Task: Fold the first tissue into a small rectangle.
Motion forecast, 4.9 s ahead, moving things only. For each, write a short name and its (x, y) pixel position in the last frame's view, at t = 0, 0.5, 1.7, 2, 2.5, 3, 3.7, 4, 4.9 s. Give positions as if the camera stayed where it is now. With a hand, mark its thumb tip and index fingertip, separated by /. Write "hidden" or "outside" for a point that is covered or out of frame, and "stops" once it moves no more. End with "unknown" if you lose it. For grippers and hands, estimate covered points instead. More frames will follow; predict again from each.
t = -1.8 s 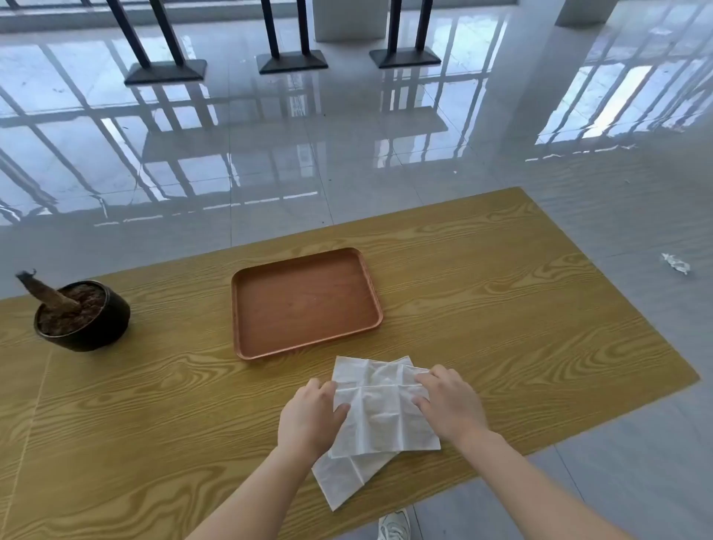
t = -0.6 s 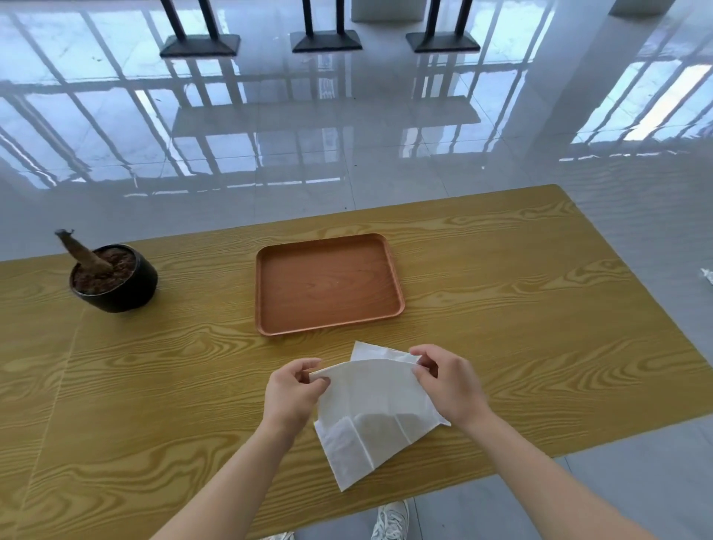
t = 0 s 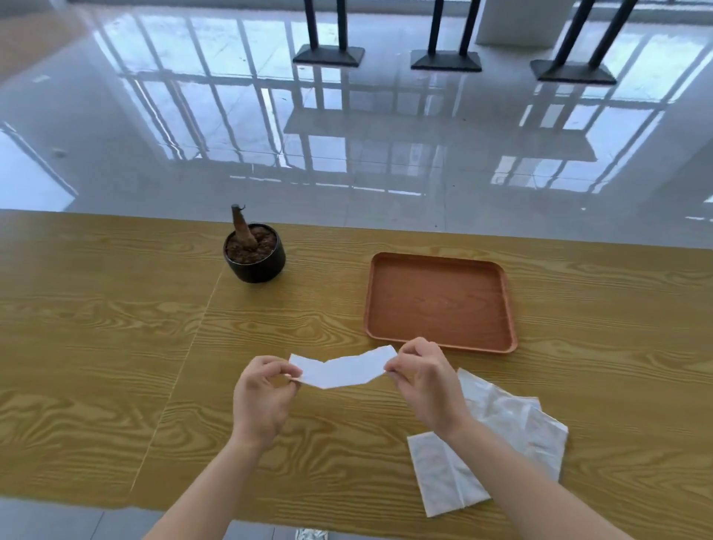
white paper tissue: (343, 371) (347, 396) (332, 398) (330, 398) (337, 402) (339, 405) (341, 404) (340, 406) (340, 423)
left hand: (297, 385)/(301, 377) (300, 439)/(310, 415) (314, 441)/(318, 414) (308, 442)/(311, 415) (319, 444)/(316, 419) (321, 396)/(304, 374) (310, 380)/(317, 375) (314, 385)/(317, 380) (307, 457)/(311, 453)
right hand: (393, 374)/(389, 370) (394, 412)/(394, 402) (352, 402)/(345, 371) (367, 409)/(356, 399) (359, 454)/(353, 435) (357, 367)/(358, 347) (360, 370)/(353, 353) (356, 372)/(352, 367) (370, 427)/(360, 423)

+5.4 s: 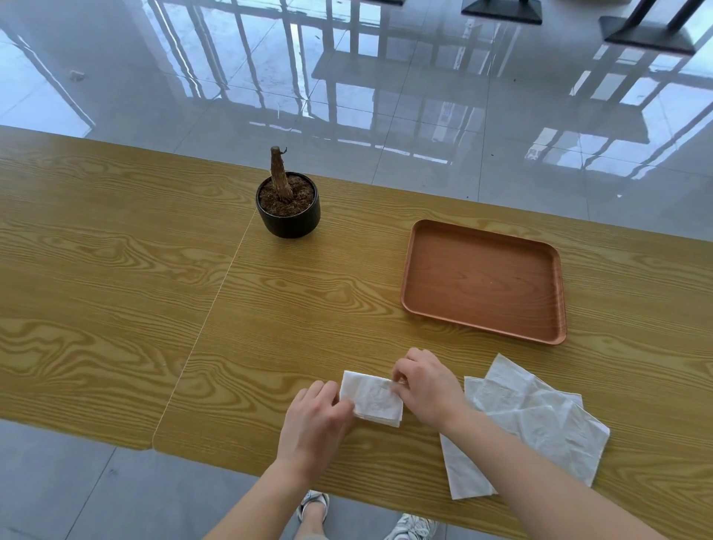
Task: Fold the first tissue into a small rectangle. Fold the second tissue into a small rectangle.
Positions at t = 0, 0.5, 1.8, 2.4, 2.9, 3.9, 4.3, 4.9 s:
white paper tissue: (371, 399) (365, 395) (364, 323) stops
white paper tissue: (508, 439) (508, 439) (508, 439) (508, 439) (521, 457) (419, 400) (373, 405) (370, 411)
left hand: (337, 422)/(336, 425) (378, 421)/(362, 423) (343, 362)/(344, 363) (404, 409)/(398, 405) (468, 448)/(451, 420) (364, 413)/(369, 407) (302, 440)/(317, 431) (348, 442)/(350, 424)
right hand: (390, 379)/(393, 380) (392, 404)/(398, 413) (376, 340)/(386, 349) (497, 401)/(500, 406) (529, 437)/(518, 401) (467, 405)/(461, 407) (429, 434)/(422, 440) (421, 446)/(415, 430)

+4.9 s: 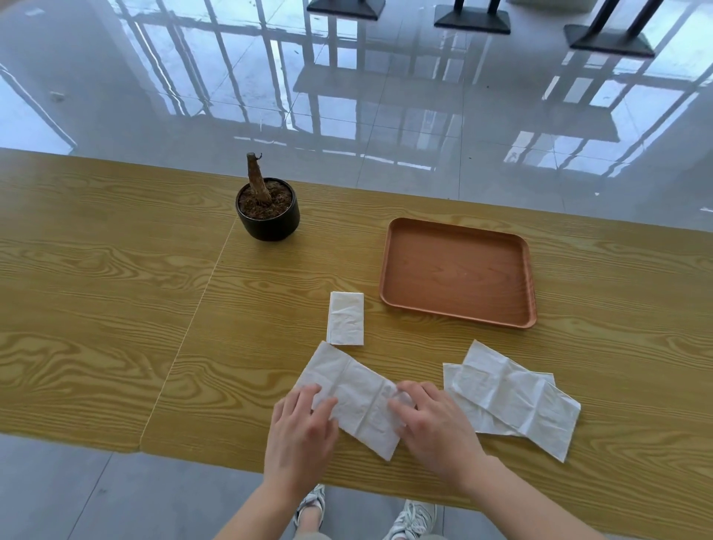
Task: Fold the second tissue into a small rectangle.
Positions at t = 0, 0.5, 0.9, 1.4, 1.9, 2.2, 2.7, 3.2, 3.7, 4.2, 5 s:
white paper tissue: (352, 399) (354, 408) (356, 416) (360, 420) (359, 415) (352, 412) (348, 410) (346, 408) (349, 408) (349, 408) (358, 424)
left hand: (333, 432)/(334, 414) (384, 492)/(371, 452) (389, 526)/(368, 461) (367, 477)/(366, 477) (352, 467)/(357, 456) (337, 435)/(342, 451) (327, 420)/(319, 423) (346, 443)/(334, 433) (328, 399)/(309, 375) (313, 393)/(316, 388) (325, 435)/(331, 428)
right hand: (404, 431)/(398, 416) (405, 417)/(407, 404) (406, 431)/(410, 427) (409, 494)/(404, 448) (409, 437)/(405, 436) (380, 402)/(377, 404) (374, 395)/(372, 389) (376, 422)/(382, 417) (361, 364)/(359, 359) (361, 368)/(355, 362) (382, 396)/(377, 398)

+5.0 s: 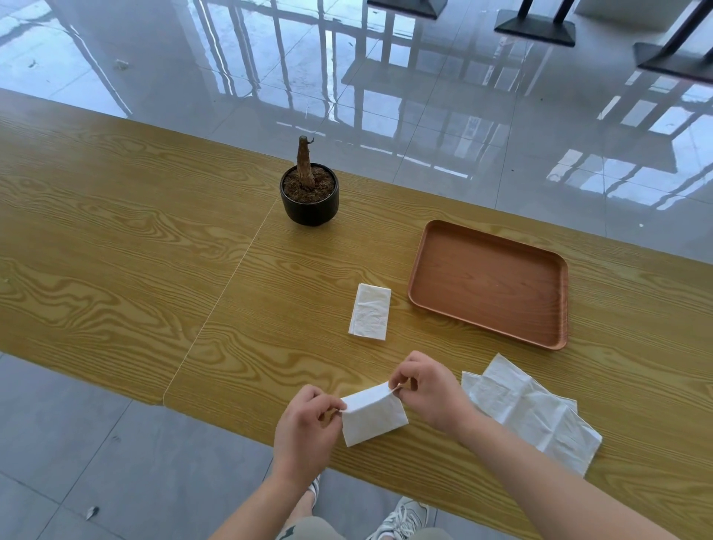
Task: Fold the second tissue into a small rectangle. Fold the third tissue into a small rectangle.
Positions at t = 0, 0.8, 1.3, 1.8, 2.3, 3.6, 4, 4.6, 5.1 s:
white paper tissue: (373, 414) (371, 413) (383, 411) (385, 401) (385, 399) (371, 308) stops
left hand: (337, 420)/(345, 414) (354, 455)/(344, 439) (351, 425)/(348, 420) (389, 425)/(387, 453) (392, 418)/(390, 442) (358, 319)/(360, 324) (359, 316)/(357, 319) (357, 314)/(350, 310) (367, 324)/(366, 311)
right hand: (398, 392)/(393, 393) (385, 388)/(381, 379) (413, 405)/(414, 408) (412, 417)/(411, 418) (409, 416)/(409, 416) (380, 325)/(383, 330) (382, 326)/(384, 331) (385, 326)/(384, 330) (412, 339)/(411, 341)

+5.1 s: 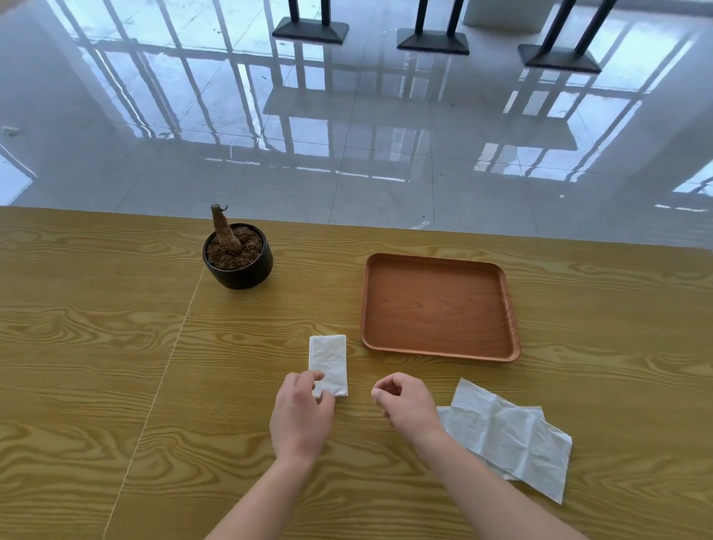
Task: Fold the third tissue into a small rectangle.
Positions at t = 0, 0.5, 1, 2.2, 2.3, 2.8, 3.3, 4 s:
white paper tissue: (509, 436) (509, 436) (506, 437) (446, 396) (419, 394) (392, 441) (381, 446) (401, 450)
left hand: (325, 388)/(321, 373) (418, 440)/(417, 420) (472, 461)/(460, 437) (459, 395)/(429, 385) (421, 398)/(400, 391) (347, 445)/(355, 448) (331, 443)/(331, 431) (375, 455)/(381, 452)
right hand: (375, 391)/(374, 395) (499, 442)/(499, 442) (530, 428)/(532, 414) (468, 402)/(472, 418) (446, 411)/(447, 427) (444, 464)/(441, 475) (442, 500)/(428, 480) (439, 496)/(426, 479)

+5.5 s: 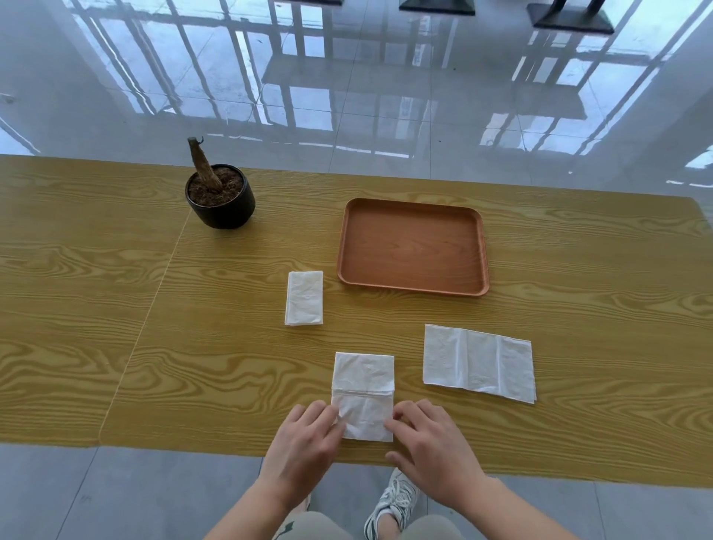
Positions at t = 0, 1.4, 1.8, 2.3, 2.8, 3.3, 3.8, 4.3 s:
white paper tissue: (363, 395) (363, 387) (363, 380) (362, 379) (362, 377) (359, 378) (361, 361) (360, 362)
left hand: (330, 436)/(332, 439) (338, 411)/(343, 406) (342, 381)/(344, 379) (337, 358)/(336, 358) (341, 392)/(338, 370) (342, 394)/(335, 385) (357, 383)/(352, 414) (352, 389)/(355, 389)
right hand: (388, 462)/(390, 435) (393, 424)/(387, 412) (387, 384)/(389, 391) (385, 369)/(389, 374) (383, 372)/(386, 358) (381, 361)/(388, 365) (389, 365)/(390, 369) (382, 378)/(383, 373)

